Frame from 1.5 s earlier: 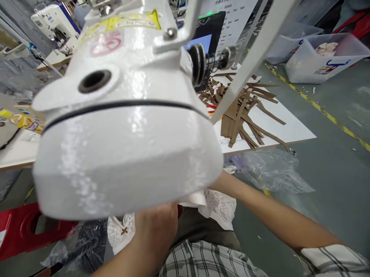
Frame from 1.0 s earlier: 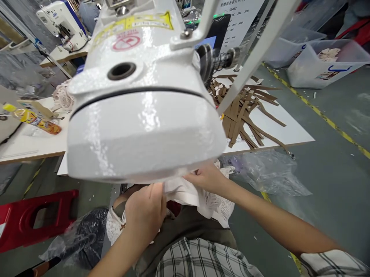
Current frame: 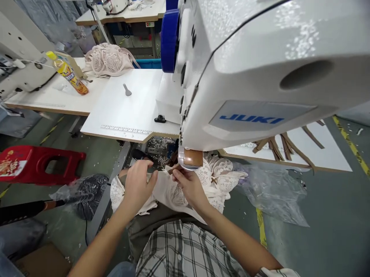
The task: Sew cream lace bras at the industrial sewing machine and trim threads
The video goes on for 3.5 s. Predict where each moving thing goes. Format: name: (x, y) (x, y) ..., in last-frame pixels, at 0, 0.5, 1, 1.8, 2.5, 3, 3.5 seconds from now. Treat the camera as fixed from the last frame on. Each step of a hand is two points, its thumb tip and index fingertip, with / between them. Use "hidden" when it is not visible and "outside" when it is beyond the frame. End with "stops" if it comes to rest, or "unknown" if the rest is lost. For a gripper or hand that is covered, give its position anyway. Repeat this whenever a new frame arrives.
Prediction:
cream lace bra: (176, 192) (191, 197) (195, 197) (202, 197) (195, 201) (191, 197) (198, 196)
red and yellow scissors: hidden hidden hidden hidden (206, 198) (202, 198) (221, 193)
left hand: (158, 173)/(156, 177) (178, 178)/(180, 186) (187, 176)/(186, 185) (182, 171)/(180, 180) (182, 179)/(183, 187) (182, 175)/(182, 183) (176, 172)/(177, 175)
right hand: (173, 171)/(172, 170) (185, 185)/(183, 177) (190, 181)/(184, 180) unknown

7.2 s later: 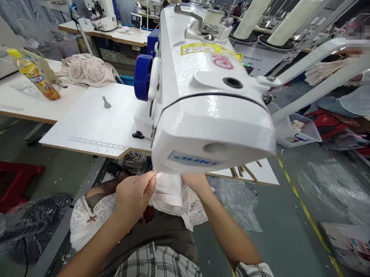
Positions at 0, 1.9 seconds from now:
cream lace bra: (176, 199) (175, 211)
left hand: (153, 178)/(154, 177) (151, 199)/(143, 182)
right hand: (176, 164)/(170, 161) (198, 247)/(205, 250)

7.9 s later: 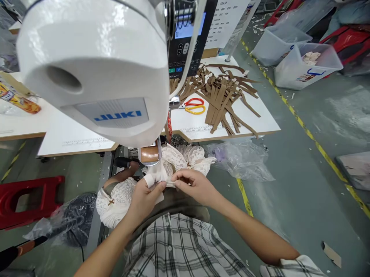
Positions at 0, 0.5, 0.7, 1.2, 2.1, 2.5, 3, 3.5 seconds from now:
cream lace bra: (162, 174) (162, 174) (163, 173) (164, 171) (157, 177) (153, 169) (153, 166) (155, 164)
left hand: (166, 181)/(166, 185) (170, 187)/(167, 192) (170, 186)/(170, 187) (170, 185)/(170, 185) (126, 190)/(144, 172) (146, 195)/(142, 167) (146, 174)/(151, 158) unknown
right hand: (175, 182)/(173, 184) (176, 186)/(179, 184) (174, 186)/(172, 182) (174, 184)/(177, 190) (171, 182)/(169, 183) (155, 157)/(160, 161) (154, 153)/(153, 154) (159, 150)/(156, 151)

